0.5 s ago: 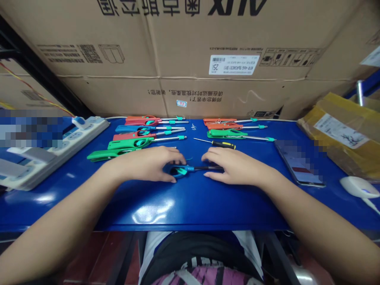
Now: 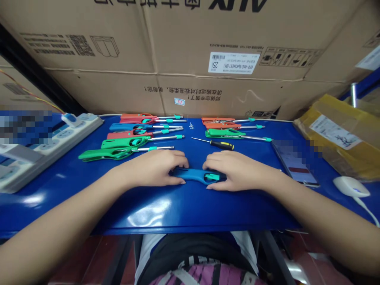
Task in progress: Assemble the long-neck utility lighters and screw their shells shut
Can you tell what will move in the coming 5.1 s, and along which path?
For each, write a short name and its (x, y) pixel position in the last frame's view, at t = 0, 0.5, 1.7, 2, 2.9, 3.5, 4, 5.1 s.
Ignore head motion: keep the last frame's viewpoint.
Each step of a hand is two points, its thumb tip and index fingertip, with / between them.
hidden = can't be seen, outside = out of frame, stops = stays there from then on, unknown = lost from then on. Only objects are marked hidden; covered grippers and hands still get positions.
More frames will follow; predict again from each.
blue lighter shell half (cover): (195, 176) (198, 166) (204, 154) (201, 165) (208, 192) stops
blue lighter shell half (base): (195, 180) (202, 178) (203, 174) (202, 169) (200, 162) (199, 160) stops
metal lighter neck with black base and wires: (229, 175) (238, 169) (238, 170) (237, 165) (235, 164) (232, 169) stops
clear fuel tank: hidden (189, 175) (191, 174) (191, 171) (189, 160) (191, 174) (190, 175) (185, 174)
teal plastic trigger: (212, 177) (218, 178) (217, 177) (217, 173) (215, 162) hidden hidden hidden
left hand: (183, 181)/(185, 174) (191, 186)/(194, 169) (196, 181)/(193, 173) (196, 172)/(192, 166) (196, 162)/(193, 160) (195, 177)/(194, 172) (189, 161)/(193, 160) (187, 177)/(182, 177)
right hand: (208, 189)/(207, 176) (213, 164)/(213, 169) (215, 157)/(217, 156) (217, 171)/(221, 170) (214, 165)/(215, 161) (213, 175)/(220, 174) (214, 172)/(213, 169) (213, 175)/(216, 177)

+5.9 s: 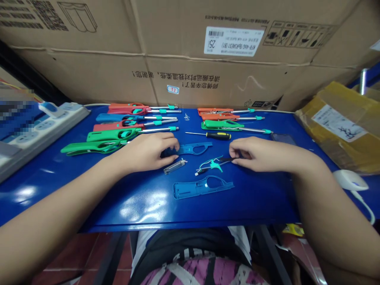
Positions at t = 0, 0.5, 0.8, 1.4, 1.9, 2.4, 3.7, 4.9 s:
blue lighter shell half (base): (189, 149) (194, 148) (195, 155) stops
metal lighter neck with black base and wires: (235, 158) (228, 161) (231, 165) (231, 165) (230, 161) (225, 155) (215, 157) (214, 157)
teal plastic trigger: (215, 165) (205, 157) (207, 163) stops
left hand: (177, 156)/(178, 152) (189, 167)/(188, 151) (185, 162)/(190, 158) (189, 167)/(192, 163) (191, 166)/(202, 164) (193, 163)/(203, 153) (187, 155)/(203, 147) (192, 158)/(200, 158)
right hand: (238, 162)/(237, 162) (218, 164)/(218, 164) (223, 172)/(222, 165) (231, 168)/(227, 167) (224, 164)/(223, 164) (220, 157)/(218, 157) (211, 160)/(205, 158) (211, 160)/(205, 158)

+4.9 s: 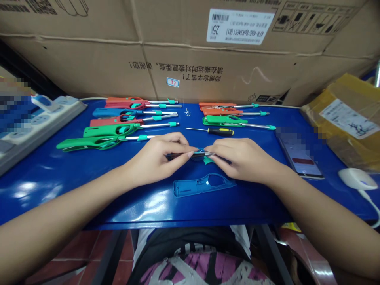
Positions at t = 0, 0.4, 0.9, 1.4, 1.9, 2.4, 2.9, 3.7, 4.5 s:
metal lighter neck with black base and wires: (216, 154) (215, 156) (214, 158) (214, 158) (211, 158) (213, 152) (212, 154) (211, 155) (215, 144)
left hand: (193, 155)/(201, 155) (194, 158)/(197, 161) (192, 160)/(196, 162) (196, 158)/(197, 161) (195, 150)/(201, 148) (195, 156)/(200, 147) (197, 158)/(199, 148) (199, 161)/(203, 150) (190, 151)/(194, 145)
right hand: (212, 157)/(206, 155) (212, 158)/(207, 156) (210, 161)/(205, 158) (204, 159)/(201, 154) (200, 162)/(198, 156) (207, 155)/(200, 149) (205, 159)/(199, 155) (206, 157)/(200, 158) (214, 147)/(207, 147)

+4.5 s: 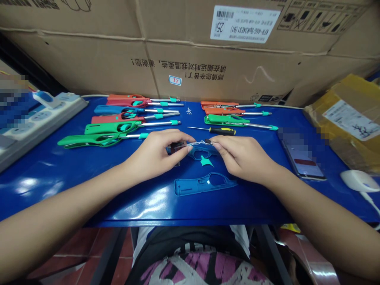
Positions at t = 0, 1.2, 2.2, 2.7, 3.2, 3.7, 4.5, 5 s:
metal lighter neck with black base and wires: (217, 143) (217, 157) (218, 159) (219, 160) (217, 158) (219, 160) (217, 160) (222, 158)
left hand: (192, 149)/(196, 144) (198, 154)/(199, 152) (198, 160)/(204, 153) (197, 161)/(202, 158) (196, 161)/(203, 157) (197, 161)/(203, 158) (196, 162)/(201, 158) (199, 164)/(205, 153)
right hand: (216, 146)/(208, 146) (209, 158)/(202, 161) (206, 163)/(203, 161) (205, 163)/(206, 167) (207, 162)/(200, 161) (205, 165)/(205, 161) (207, 164)/(201, 163) (206, 159)/(211, 164)

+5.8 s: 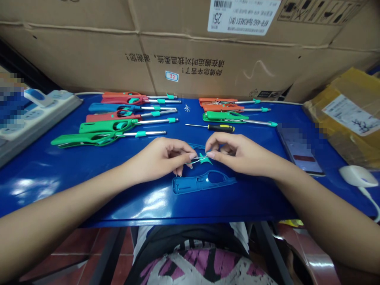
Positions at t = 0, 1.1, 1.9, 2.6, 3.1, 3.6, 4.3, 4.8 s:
left hand: (198, 157)/(198, 161) (191, 142)/(194, 135) (190, 155)/(199, 149) (193, 155)/(200, 149) (192, 156)/(199, 150) (196, 153)/(198, 151) (193, 152)/(198, 148) (198, 158)/(200, 148)
right hand: (208, 156)/(209, 156) (217, 152)/(210, 152) (216, 149)/(209, 154) (216, 154)/(208, 155) (212, 155)/(208, 157) (215, 153)/(208, 151) (219, 160)/(223, 160) (219, 158)/(223, 160)

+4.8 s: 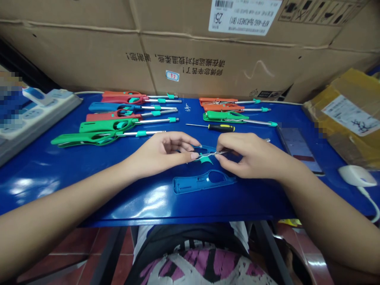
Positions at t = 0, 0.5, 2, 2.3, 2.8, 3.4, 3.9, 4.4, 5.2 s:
metal lighter neck with black base and wires: (232, 150) (230, 150) (228, 149) (229, 150) (228, 150) (233, 149) (252, 178) (249, 177) (248, 174)
left hand: (199, 157)/(201, 148) (201, 159)/(203, 159) (196, 161)/(195, 165) (195, 163)/(197, 163) (194, 163)/(195, 162) (190, 153)/(191, 154) (196, 188)/(201, 170) (194, 180)/(198, 164) (193, 179)/(205, 166)
right hand: (220, 158)/(224, 159) (217, 159)/(219, 159) (215, 155)/(218, 157) (214, 156)/(218, 157) (213, 154)/(218, 154) (220, 157)/(225, 158) (238, 180)/(239, 181) (234, 178)/(236, 180) (235, 178)/(228, 174)

